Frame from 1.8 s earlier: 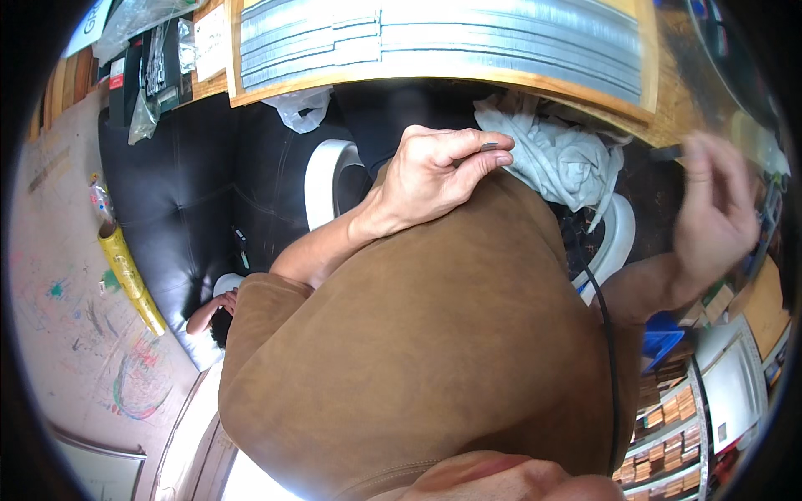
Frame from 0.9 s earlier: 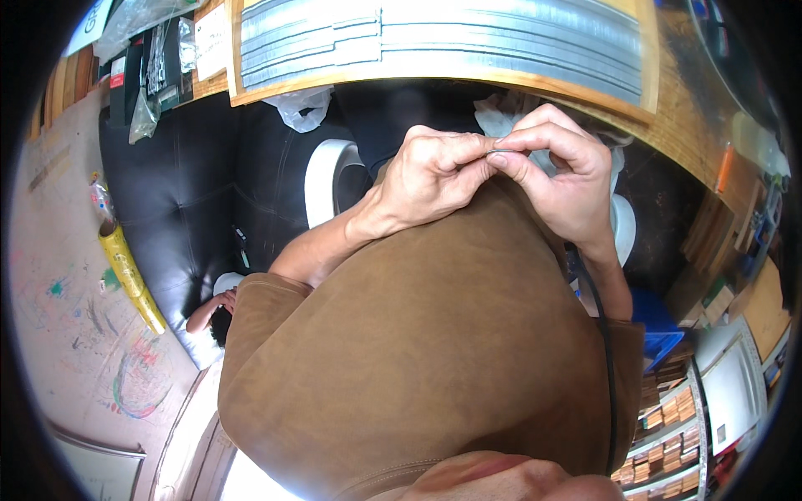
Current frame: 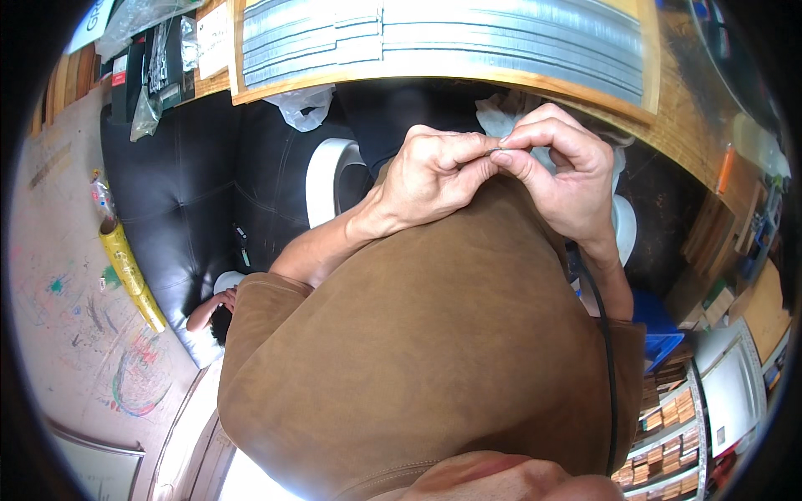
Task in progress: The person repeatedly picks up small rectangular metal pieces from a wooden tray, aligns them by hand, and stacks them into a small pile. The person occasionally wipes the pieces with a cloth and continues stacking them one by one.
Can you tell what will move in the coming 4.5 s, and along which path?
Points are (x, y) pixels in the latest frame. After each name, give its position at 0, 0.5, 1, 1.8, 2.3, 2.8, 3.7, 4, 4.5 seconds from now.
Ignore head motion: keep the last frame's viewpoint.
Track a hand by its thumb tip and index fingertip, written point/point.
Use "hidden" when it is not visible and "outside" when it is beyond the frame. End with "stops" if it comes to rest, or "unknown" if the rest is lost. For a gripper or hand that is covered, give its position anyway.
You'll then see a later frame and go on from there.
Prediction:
stack of thin metal pieces: (496, 149) (490, 150) (489, 147) (563, 66) outside (510, 146) (495, 145) (483, 148) (497, 154)
left hand: (502, 164)/(510, 147) (503, 161)/(509, 147) (502, 160)/(507, 146) (561, 83)/(579, 49) outside (527, 140)/(536, 145) (499, 152)/(500, 148) (492, 156)/(499, 146) (510, 151)/(519, 147)
right hand: (498, 155)/(503, 147) (500, 151)/(506, 143) (498, 151)/(499, 142) (598, 75)/(602, 64) outside (524, 123)/(510, 119) (488, 152)/(484, 130) (491, 152)/(486, 140) (501, 124)/(495, 121)

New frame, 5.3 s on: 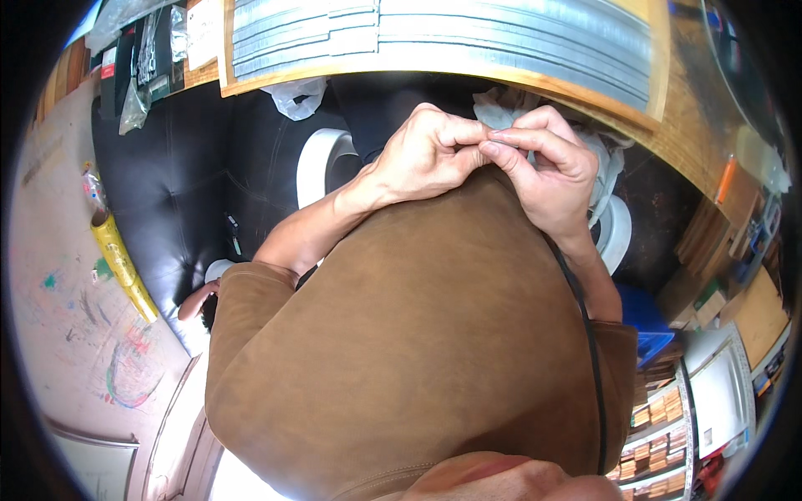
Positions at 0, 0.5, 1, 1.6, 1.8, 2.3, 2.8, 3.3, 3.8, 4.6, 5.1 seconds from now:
right hand: (489, 146)/(491, 132) (492, 152)/(495, 133) (486, 152)/(489, 134) (486, 157)/(481, 137) (485, 155)/(480, 140) (483, 156)/(481, 139) (491, 154)/(492, 133) (490, 154)/(492, 137) (488, 157)/(493, 143) (475, 153)/(477, 135) (477, 148)/(480, 129)

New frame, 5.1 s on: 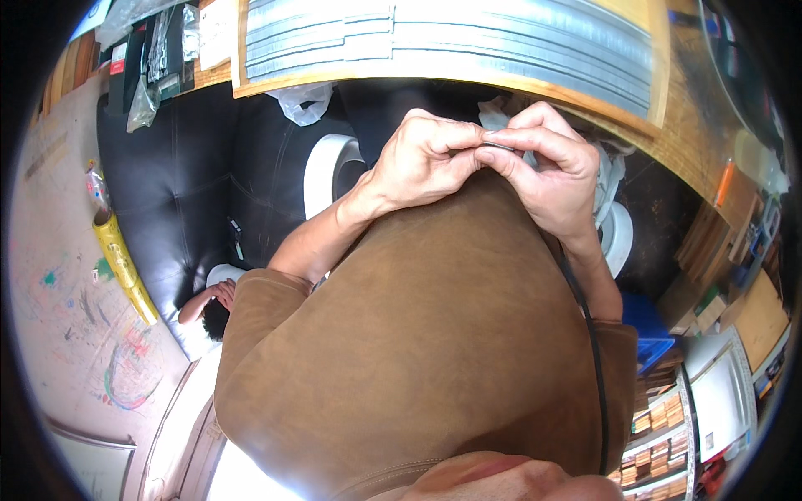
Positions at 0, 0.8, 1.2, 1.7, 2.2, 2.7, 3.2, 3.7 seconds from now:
right hand: (485, 154)/(488, 136) (496, 153)/(502, 141) (496, 153)/(505, 143) (499, 152)/(507, 144) (502, 149)/(510, 144) (503, 145)/(511, 141) (715, 159)/(717, 156) (506, 149)/(505, 136)

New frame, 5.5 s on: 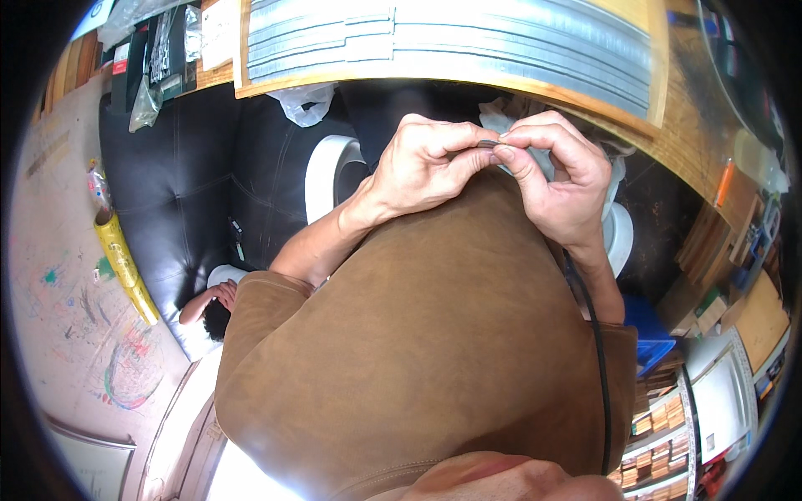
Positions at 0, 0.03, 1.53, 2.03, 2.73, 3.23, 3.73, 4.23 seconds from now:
stack of thin metal pieces: (487, 144) (487, 144) (507, 159) (527, 144) (522, 148) (514, 157) (509, 171) (508, 160)
left hand: (497, 157)/(505, 142) (497, 156)/(505, 142) (522, 155)/(523, 143) (538, 146)/(542, 142) (522, 172)/(523, 170) stops
right hand: (501, 149)/(508, 143) (502, 148)/(507, 143) (511, 213)/(513, 196) (501, 197)/(503, 187) (520, 138)/(509, 143) (518, 145)/(511, 138) (520, 137)/(507, 140) (525, 139)/(511, 134)

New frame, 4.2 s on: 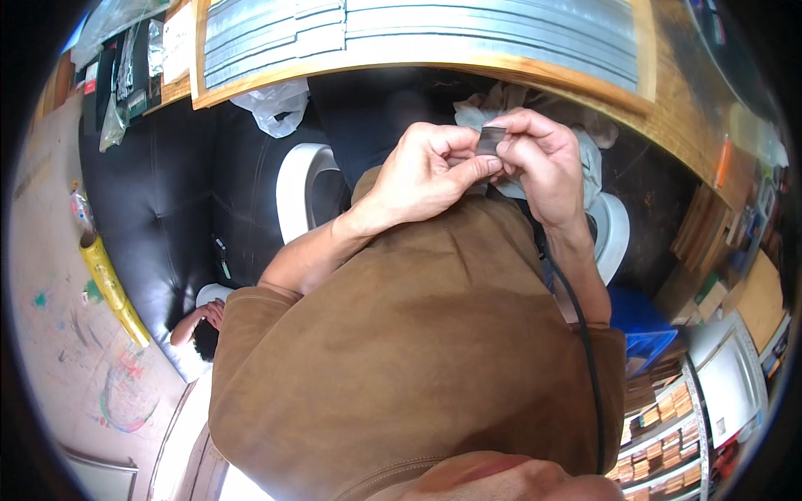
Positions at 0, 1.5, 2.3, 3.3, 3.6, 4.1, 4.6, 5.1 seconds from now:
stack of thin metal pieces: (486, 153) (480, 160) (478, 142) (476, 140) (474, 155) (484, 139) (489, 132) (493, 136)
left hand: (499, 166)/(505, 161) (493, 161)/(502, 145) (484, 158)/(492, 120) (484, 158)/(493, 119) (491, 162)/(499, 125) (476, 152)/(489, 126) (477, 146)/(490, 118) (475, 149)/(494, 120)
right hand: (502, 128)/(487, 123) (510, 134)/(504, 100) (507, 134)/(516, 108) (504, 133)/(509, 110) (505, 134)/(511, 109) (496, 131)/(497, 128) (499, 124)/(501, 121) (502, 124)/(504, 125)

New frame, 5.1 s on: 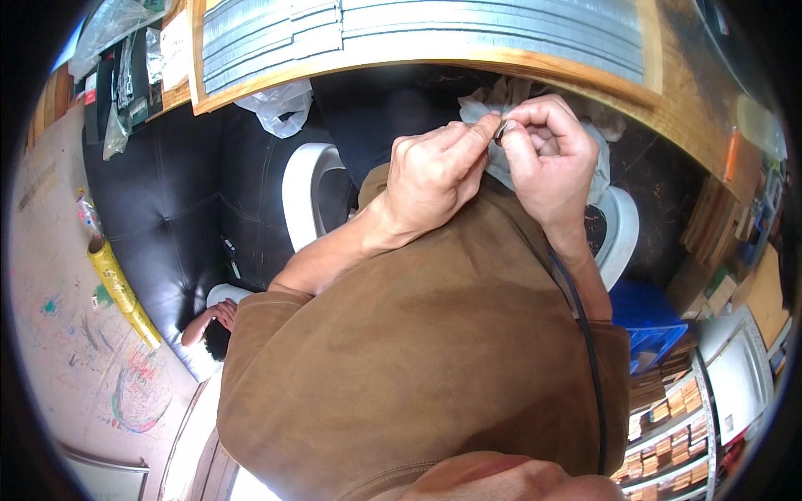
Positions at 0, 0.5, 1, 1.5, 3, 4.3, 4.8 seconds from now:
stack of thin metal pieces: (499, 132) (501, 128) (490, 126) (482, 154) (487, 149) (486, 158) (486, 165)
left hand: (481, 145)/(499, 116) (486, 143)/(501, 112) (492, 143)/(500, 123) (498, 149)/(506, 140) (507, 144)/(511, 140) (503, 155)/(506, 148) (502, 161)/(505, 153)
right hand: (508, 120)/(510, 121) (511, 120)/(511, 120) (510, 109)/(503, 109) (495, 126)/(483, 112) (493, 116)/(480, 104) (496, 129)/(492, 100) (496, 133)/(492, 106)

